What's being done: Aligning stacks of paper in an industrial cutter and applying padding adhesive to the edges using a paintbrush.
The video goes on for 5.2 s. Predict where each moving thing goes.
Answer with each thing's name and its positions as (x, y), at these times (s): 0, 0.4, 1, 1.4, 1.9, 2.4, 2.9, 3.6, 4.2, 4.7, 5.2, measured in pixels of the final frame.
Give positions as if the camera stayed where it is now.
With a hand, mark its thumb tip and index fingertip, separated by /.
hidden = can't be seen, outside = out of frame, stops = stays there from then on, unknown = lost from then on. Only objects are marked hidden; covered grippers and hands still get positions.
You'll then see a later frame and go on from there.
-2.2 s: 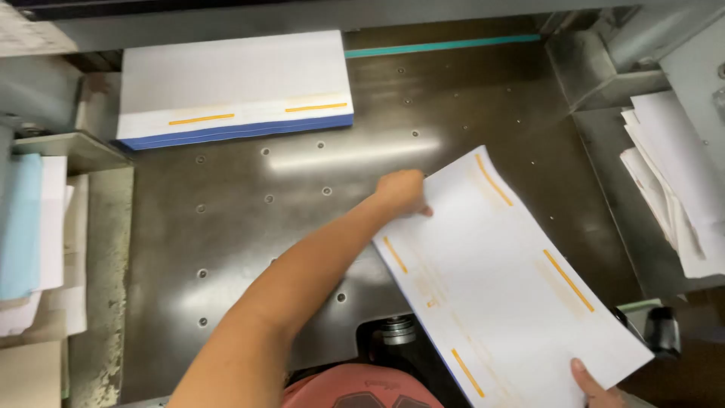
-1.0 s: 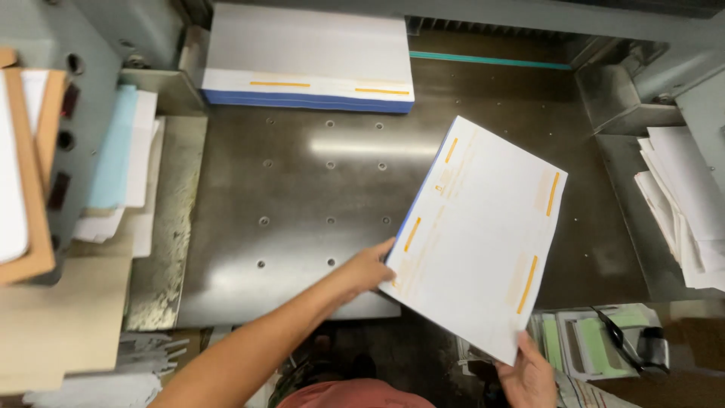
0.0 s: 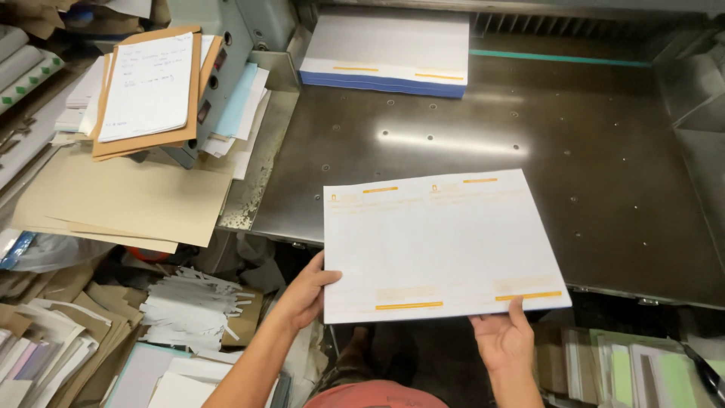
thin stack of printed forms with blue edges: (439, 246) (417, 236) (364, 108) (350, 87) (333, 78) (333, 69) hidden hidden hidden hidden hidden
thick stack of printed forms with blue edges: (387, 51) (387, 51) (387, 51) (387, 51) (387, 51) (387, 51) (381, 91) (353, 33) (326, 37) (336, 50) (363, 52)
left hand: (339, 274)/(342, 249) (312, 254)/(320, 227) (250, 101)/(300, 96) (253, 80)/(296, 72) (244, 76)/(285, 68) (256, 77)/(300, 82) (287, 41)/(301, 45) (317, 125)/(316, 116) (321, 135)/(314, 127) (320, 136)/(314, 128) (327, 133)/(321, 124)
right hand: (516, 291)/(500, 275) (473, 289)/(494, 273) (407, 162)/(416, 156) (392, 145)/(399, 143) (382, 122)/(390, 122) (370, 97)/(379, 99) (384, 102)/(417, 95) (423, 39)/(453, 21) (403, 41)/(429, 22) (407, 50)/(430, 32) (451, 29)/(440, 49)

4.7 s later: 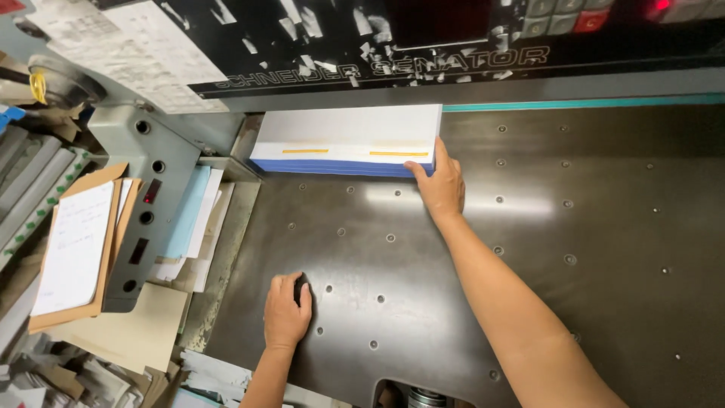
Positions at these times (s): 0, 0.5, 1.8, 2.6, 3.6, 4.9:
thick stack of printed forms with blue edges: (348, 136) (370, 132) (394, 141) (372, 160) (317, 208) (351, 257)
left hand: (306, 286)/(300, 274) (313, 283)/(307, 271) (318, 296)/(313, 284) (304, 305)/(299, 296) (284, 231)/(286, 212) (259, 284)/(276, 260)
right hand: (406, 165)/(435, 135) (465, 126)/(458, 143) (473, 162)/(482, 158) (455, 171)/(469, 171) (448, 271)/(468, 276) (556, 286)/(578, 275)

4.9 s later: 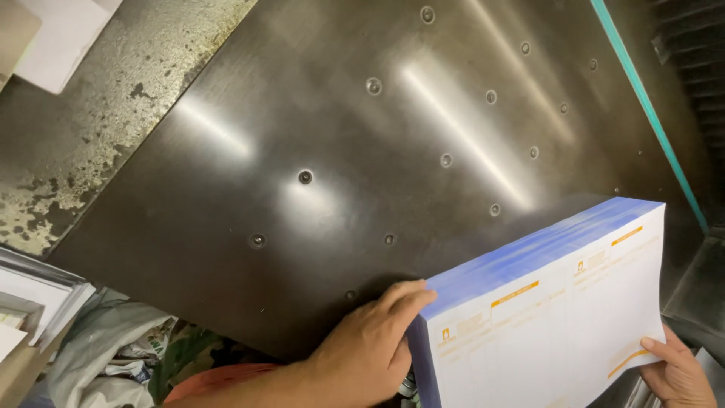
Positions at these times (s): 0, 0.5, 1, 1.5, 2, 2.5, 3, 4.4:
thick stack of printed forms with blue edges: (542, 312) (567, 320) outside outside outside stops
left hand: (399, 343)/(426, 295) (467, 381)/(430, 283) (638, 327)/(654, 283) (673, 292)/(681, 272) (642, 283)/(679, 247) (583, 248)/(613, 215) (619, 286)/(647, 226) (649, 383)/(673, 339)
right hand: (644, 339)/(638, 320) (650, 349)/(641, 330) (646, 378)/(638, 357) (649, 383)/(637, 358) (672, 297)/(686, 259) (682, 271)/(710, 259) (685, 273)/outside (677, 370)/(711, 358)

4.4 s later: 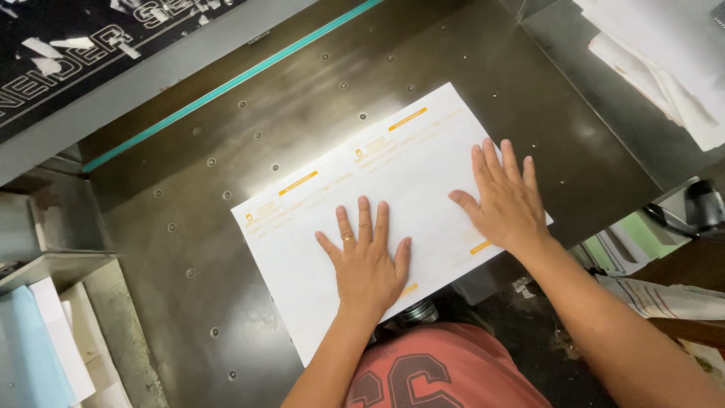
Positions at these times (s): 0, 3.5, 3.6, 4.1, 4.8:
thick stack of printed forms with blue edges: (391, 215) (259, 254) (239, 265) (214, 279) (242, 230)
left hand: (407, 242)/(381, 205) (236, 300)/(223, 303) (216, 292)/(204, 295) (195, 278)/(193, 283) (201, 265)/(196, 270)
right hand: (450, 193)/(478, 147) (458, 145)/(462, 131) (422, 146)/(431, 129) (393, 144)/(403, 134) (416, 115)/(417, 111)

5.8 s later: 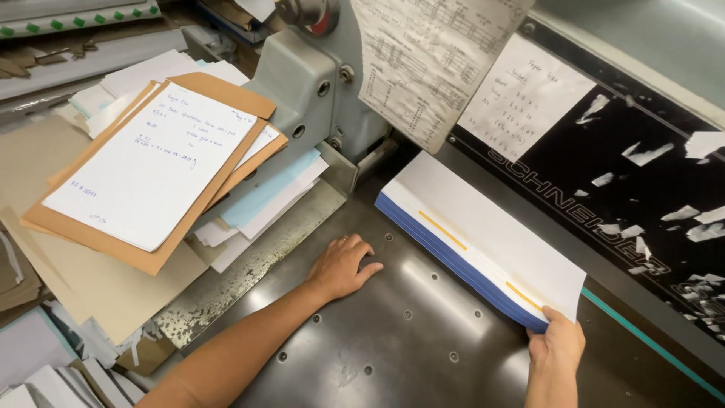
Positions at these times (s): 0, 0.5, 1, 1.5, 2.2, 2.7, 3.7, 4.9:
thick stack of printed forms with blue edges: (481, 236) (456, 220) (415, 199) (401, 196) (407, 195) (407, 195) (434, 170) (449, 180)
left hand: (379, 267)/(368, 255) (378, 267)/(367, 254) (399, 216)/(377, 220) (413, 194)/(406, 190) (407, 192)/(407, 164) (416, 170)/(413, 152) (291, 263)/(292, 245) (358, 154)/(346, 145)
right hand: (549, 310)/(558, 303) (540, 290)/(538, 287) (543, 290)/(512, 277) (512, 266)/(509, 272) (400, 184)/(415, 179) (561, 305)/(546, 312) (533, 261)/(507, 266) (510, 264)/(513, 260)

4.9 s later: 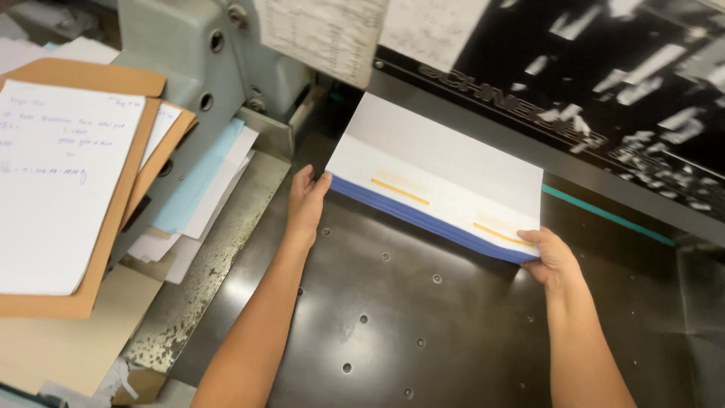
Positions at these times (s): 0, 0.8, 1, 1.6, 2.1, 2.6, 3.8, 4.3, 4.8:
thick stack of printed forms with blue edges: (436, 179) (515, 275) (537, 308) (650, 352) (590, 313) (658, 393) (614, 400) (613, 399) (579, 375)
left hand: (326, 174)/(310, 166) (370, 268)/(351, 255) (385, 311)/(362, 297) (409, 271)/(397, 277) (422, 277)/(424, 301) (446, 264)/(445, 264) (432, 361)/(448, 291) (420, 349)/(444, 293) (425, 315)/(413, 297)
right hand: (521, 231)/(521, 224) (562, 331)/(557, 314) (617, 337)/(589, 323) (604, 387)/(579, 356) (641, 373)/(592, 340) outside outside outside outside

